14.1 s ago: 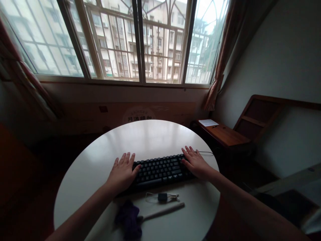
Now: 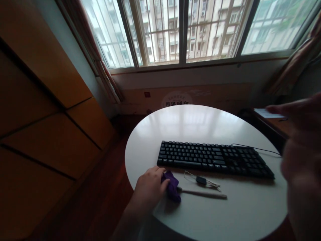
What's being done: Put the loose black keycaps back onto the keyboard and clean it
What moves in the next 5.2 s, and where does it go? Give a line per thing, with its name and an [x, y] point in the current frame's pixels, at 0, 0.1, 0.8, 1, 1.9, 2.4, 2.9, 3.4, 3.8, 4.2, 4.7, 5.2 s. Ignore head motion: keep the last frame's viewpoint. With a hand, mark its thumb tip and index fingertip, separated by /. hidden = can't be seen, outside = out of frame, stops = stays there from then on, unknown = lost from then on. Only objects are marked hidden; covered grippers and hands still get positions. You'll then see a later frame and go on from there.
purple cleaning cloth: [172, 185] [172, 185] [203, 134] [198, 130] [189, 140] [193, 139] [183, 135] [163, 140] [165, 139] [162, 142] [175, 141] [167, 142]
left hand: [166, 179]/[167, 174] [167, 179]/[168, 176] [198, 135]/[198, 136] [195, 132]/[194, 133] [187, 126]/[183, 131] [188, 128]/[188, 130] [163, 136]/[160, 138] [158, 145]/[161, 145] [162, 144]/[159, 144] [163, 143]/[159, 144] [167, 141]/[160, 143] [167, 143]/[160, 142]

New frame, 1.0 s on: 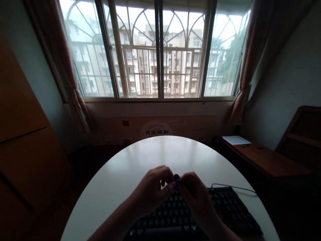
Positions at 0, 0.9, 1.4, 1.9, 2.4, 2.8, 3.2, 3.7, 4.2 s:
purple cleaning cloth: [177, 180] [168, 194] [172, 193] [161, 185] [136, 193] [139, 191] [133, 199] [152, 193] [141, 195]
left hand: [173, 184]/[172, 186] [164, 175]/[161, 180] [166, 178]/[167, 178] [137, 185]/[134, 188] [129, 203]/[134, 200] [135, 201]/[132, 199] [135, 199]/[130, 199] [142, 194]/[132, 198] [141, 198]/[132, 196]
right hand: [179, 185]/[180, 181] [177, 179]/[170, 181] [177, 183]/[172, 188] [161, 194]/[159, 196] [135, 205]/[141, 205] [139, 199]/[141, 200] [135, 214]/[133, 214] [161, 185]/[155, 189] [144, 192]/[148, 194]

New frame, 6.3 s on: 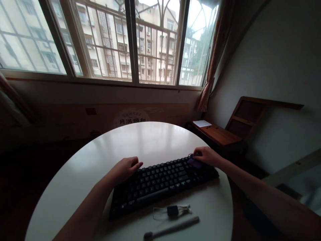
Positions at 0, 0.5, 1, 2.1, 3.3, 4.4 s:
purple cleaning cloth: [195, 162] [201, 158] [198, 160] [205, 156] hidden hidden
left hand: [142, 163]/[135, 169] [142, 164]/[136, 172] [142, 164]/[136, 171] [141, 164]/[132, 170] [134, 166]/[134, 159] [135, 161]/[134, 158]
right hand: [194, 157]/[194, 156] [196, 156]/[201, 154] [193, 158]/[197, 154] [209, 159]/[204, 152] [124, 189]/[126, 188] [126, 190]/[127, 191]

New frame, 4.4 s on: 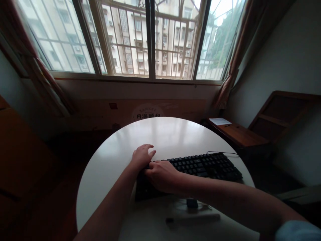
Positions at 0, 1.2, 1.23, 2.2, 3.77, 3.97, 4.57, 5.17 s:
purple cleaning cloth: hidden [229, 156] [226, 153] [210, 161] [225, 163] [236, 165] [229, 166] [222, 167]
left hand: [153, 152]/[152, 149] [153, 150]/[152, 150] [153, 149]/[153, 150] [155, 152]/[157, 147] [155, 152]/[158, 148] stops
right hand: [148, 175]/[148, 177] [233, 157]/[230, 157] [230, 155]/[227, 155] [216, 164]/[211, 162] [235, 168]/[229, 163] [240, 166]/[236, 164] unknown

